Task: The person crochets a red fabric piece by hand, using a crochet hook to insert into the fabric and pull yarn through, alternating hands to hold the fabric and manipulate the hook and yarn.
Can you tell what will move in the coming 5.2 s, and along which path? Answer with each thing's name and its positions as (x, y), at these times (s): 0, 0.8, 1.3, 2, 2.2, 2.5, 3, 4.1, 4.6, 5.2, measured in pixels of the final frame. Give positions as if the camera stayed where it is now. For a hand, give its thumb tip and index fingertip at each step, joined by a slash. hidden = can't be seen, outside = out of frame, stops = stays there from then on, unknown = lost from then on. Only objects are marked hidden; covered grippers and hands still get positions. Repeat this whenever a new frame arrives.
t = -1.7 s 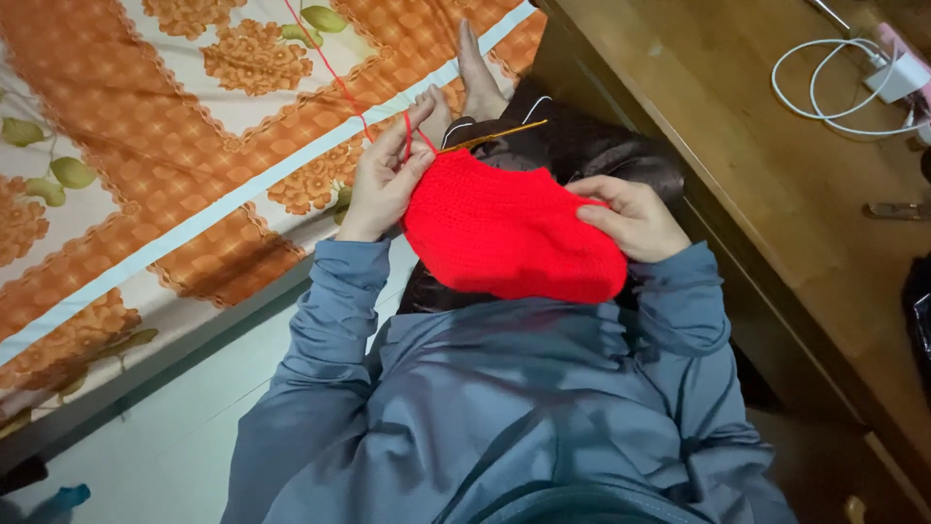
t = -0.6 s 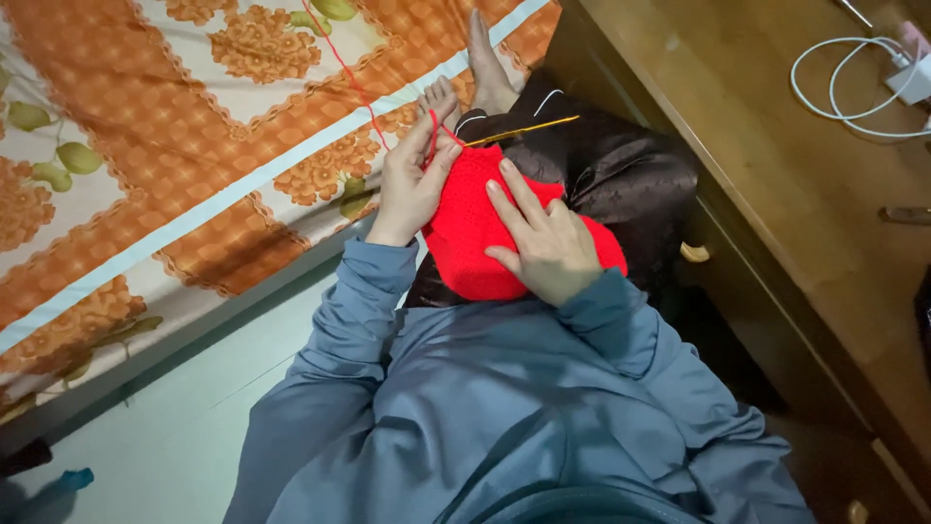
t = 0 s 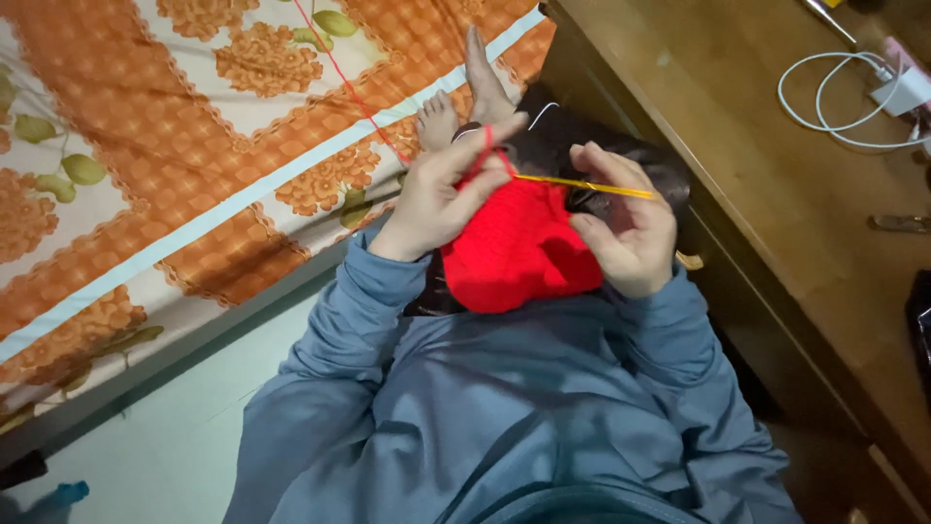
red crocheted fabric piece: (516, 247) (501, 280) (509, 269) (506, 282) (506, 281) (506, 281) (512, 281) (507, 273) (515, 283) (520, 279)
gold crochet hook: (585, 185) (621, 224) (638, 222) (635, 221) (643, 223) (660, 227) (645, 267) (626, 280) (622, 243) (619, 234)
red yarn strand: (381, 134) (407, 141) (408, 147) (410, 150) (410, 151) (411, 150) (413, 156) (404, 143) (409, 148) (419, 144)
left hand: (511, 180)/(517, 122) (559, 225)/(595, 169) (541, 248)/(556, 161) (541, 243)/(556, 162) (542, 243)/(557, 163) (543, 241)/(558, 162) (539, 237)/(552, 157) (533, 217)/(524, 146) (545, 224)/(552, 176) (547, 223)/(542, 167)
right hand: (560, 222)/(585, 153) (572, 220)/(574, 211) (597, 222)/(598, 218) (612, 224)/(609, 222) (614, 227)/(613, 223) (614, 226)/(614, 226) (582, 242)/(583, 238) (574, 250)/(559, 235) (584, 227)/(583, 219) (589, 226)/(585, 212)

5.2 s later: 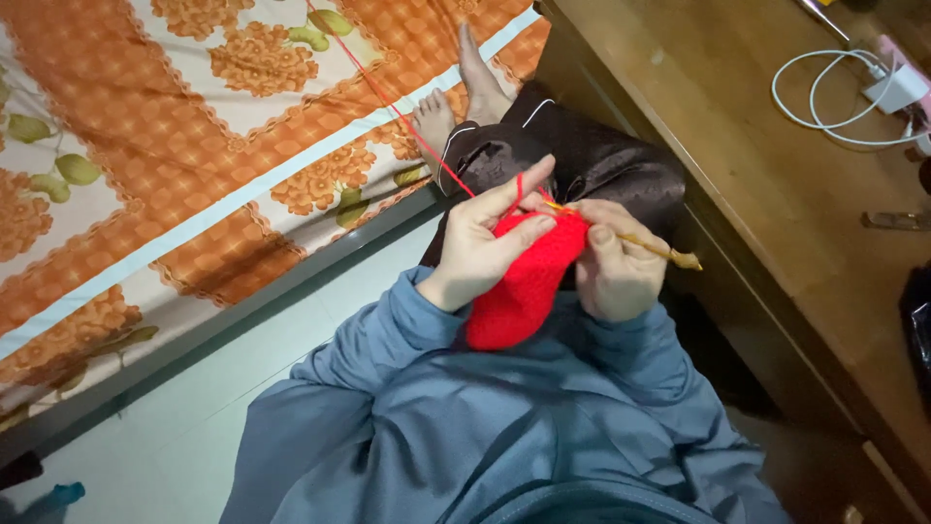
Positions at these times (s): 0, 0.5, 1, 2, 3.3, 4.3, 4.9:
red crocheted fabric piece: (524, 279) (517, 277) (513, 280) (519, 293) (519, 294) (505, 297) (501, 279)
gold crochet hook: (623, 236) (658, 253) (666, 252) (671, 242) (674, 255) (624, 257) (620, 218)
red yarn strand: (425, 143) (416, 144) (415, 147) (422, 154) (422, 155) (413, 145) (406, 141)
left hand: (552, 223)/(547, 167) (558, 227)/(561, 146) (546, 237)/(568, 173) (553, 255)/(578, 193) (551, 255)/(572, 203) (560, 257)/(585, 199) (552, 262)/(570, 175)
right hand: (593, 227)/(589, 213) (588, 231)/(586, 232) (612, 239)/(598, 240) (629, 241)/(610, 242) (634, 254)/(612, 248) (588, 255)/(580, 250) (586, 228)/(578, 219)

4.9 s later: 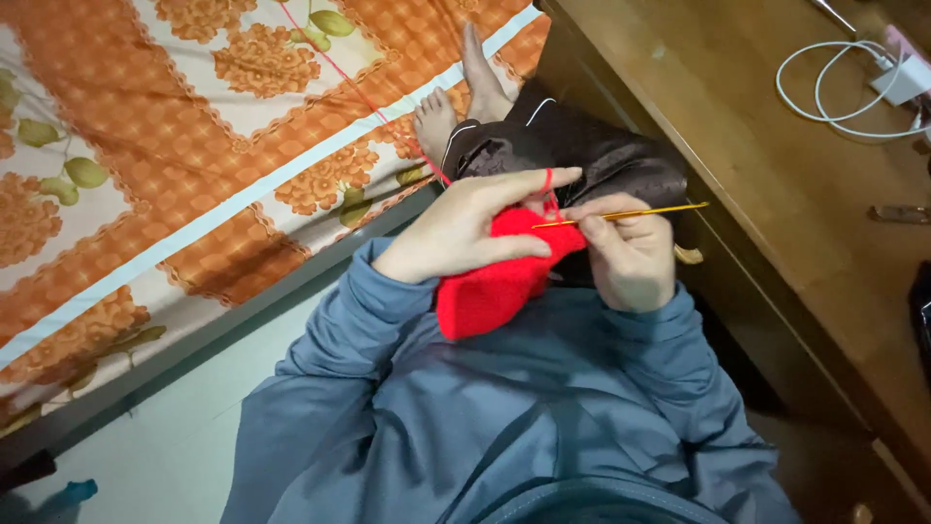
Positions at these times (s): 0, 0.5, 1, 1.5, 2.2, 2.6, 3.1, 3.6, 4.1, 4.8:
red crocheted fabric piece: (502, 277) (505, 279) (505, 283) (513, 281) (518, 281) (513, 277) (521, 278) (536, 283) (520, 281) (517, 282)
gold crochet hook: (621, 214) (639, 210) (636, 211) (652, 258) (604, 286) (626, 287) (643, 241) (619, 219) (646, 261) (669, 220)
red yarn strand: (404, 138) (409, 146) (403, 149) (409, 157) (409, 156) (407, 147) (412, 154) (423, 159) (412, 152) (414, 150)
left hand: (552, 258)/(570, 171) (538, 246)/(562, 175) (537, 247)/(558, 176) (542, 237)/(557, 173) (538, 227)/(527, 146) (536, 227)/(537, 171) (549, 230)/(559, 191) (558, 235)/(560, 222) (564, 232)/(559, 153) (551, 247)/(571, 201)
right hand: (587, 224)/(578, 216) (612, 217)/(599, 218) (611, 215)/(596, 219) (584, 232)/(576, 229) (559, 242)/(550, 237) (572, 255)/(560, 253) (605, 229)/(594, 232) (614, 218)/(601, 205) (586, 236)/(587, 231) (649, 219)/(629, 228)

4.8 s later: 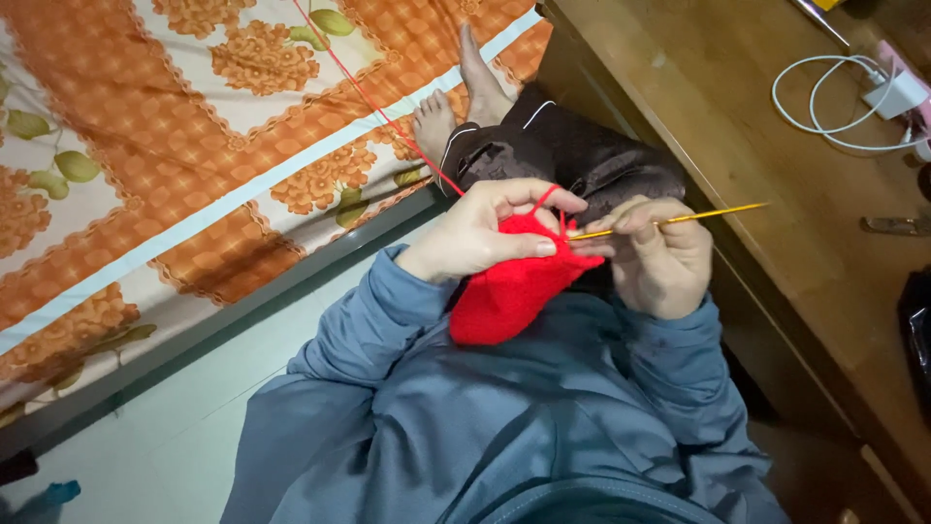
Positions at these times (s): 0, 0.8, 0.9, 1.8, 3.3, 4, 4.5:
red crocheted fabric piece: (516, 281) (512, 286) (521, 281) (542, 257) (536, 273) (504, 275) (509, 276)
gold crochet hook: (669, 221) (638, 232) (643, 230) (666, 227) (651, 228) (627, 223) (637, 216)
red yarn strand: (416, 147) (412, 138) (408, 135) (406, 130) (414, 153) (395, 157) (403, 151)
left hand: (552, 247)/(573, 200) (560, 275)/(581, 176) (531, 260)/(568, 193) (496, 221)/(581, 145) (558, 262)/(550, 134) (521, 243)/(558, 137) (545, 236)/(548, 117)
right hand: (650, 220)/(629, 229) (604, 246)/(596, 241) (611, 242)/(602, 241) (620, 233)/(608, 231) (619, 230)/(604, 237) (582, 238)/(584, 226) (595, 224)/(599, 220)

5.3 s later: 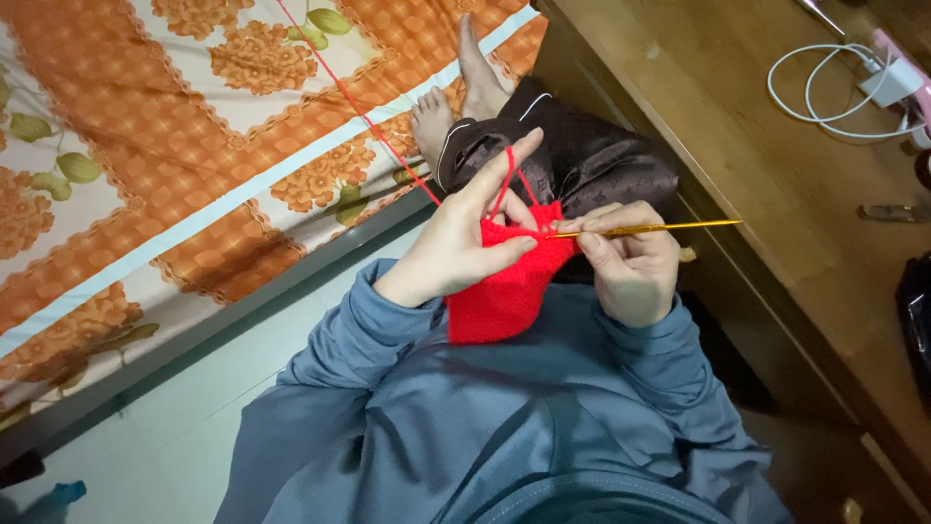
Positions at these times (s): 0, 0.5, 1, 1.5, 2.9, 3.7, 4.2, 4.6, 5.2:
red crocheted fabric piece: (505, 281) (505, 284) (508, 283) (513, 283) (502, 283) (506, 281) (541, 279) (526, 287) (521, 281)
gold crochet hook: (643, 229) (634, 219) (614, 243) (609, 244) (636, 229) (645, 258) (621, 305) (612, 300) (645, 259)
red yarn strand: (399, 157) (399, 162) (407, 157) (416, 151) (398, 153) (401, 154) (417, 152) (411, 144) (405, 146)
left hand: (532, 243)/(532, 132) (533, 243)/(534, 131) (547, 249)/(545, 131) (526, 259)/(534, 149) (536, 252)/(538, 137) (527, 245)/(534, 141) (541, 244)/(519, 145) (553, 248)/(549, 151) (548, 233)/(560, 158)
right hand: (581, 235)/(594, 234) (588, 230)/(596, 229) (569, 248)/(569, 237) (560, 250)/(563, 244) (592, 242)/(594, 241) (569, 243)/(570, 239) (572, 253)/(564, 238) (564, 255)/(577, 238) (585, 241)/(592, 239)

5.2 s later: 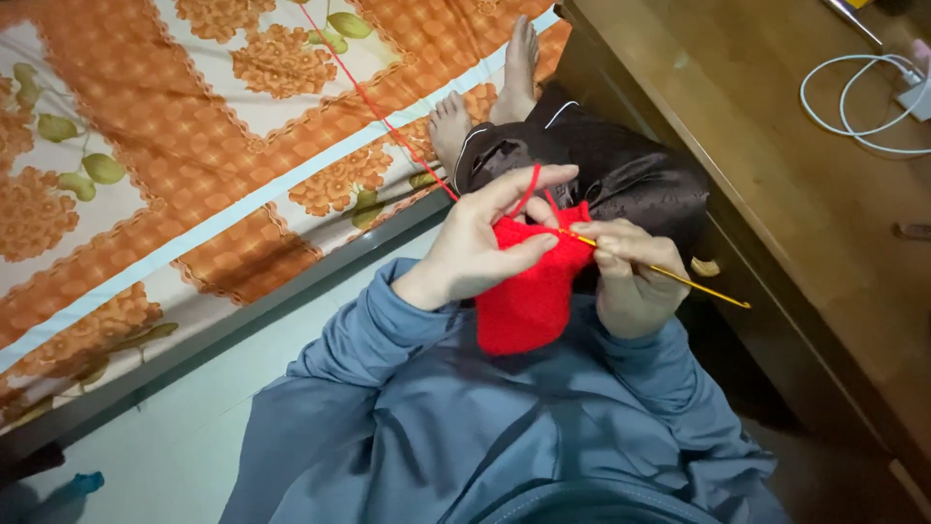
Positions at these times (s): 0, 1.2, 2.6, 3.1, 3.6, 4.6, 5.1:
gold crochet hook: (655, 268) (671, 252) (676, 264) (679, 268) (664, 296) (680, 248) (648, 225)
left hand: (557, 241)/(569, 166) (559, 239)/(561, 161) (537, 255)/(582, 209) (549, 253)/(584, 192) (560, 256)/(583, 187) (547, 264)/(584, 215) (558, 251)/(586, 190)
right hand: (594, 249)/(601, 246) (598, 235)/(600, 234) (618, 259)/(611, 258) (615, 253)/(613, 256) (594, 257)/(603, 256) (630, 250)/(614, 255) (632, 226)/(607, 226)

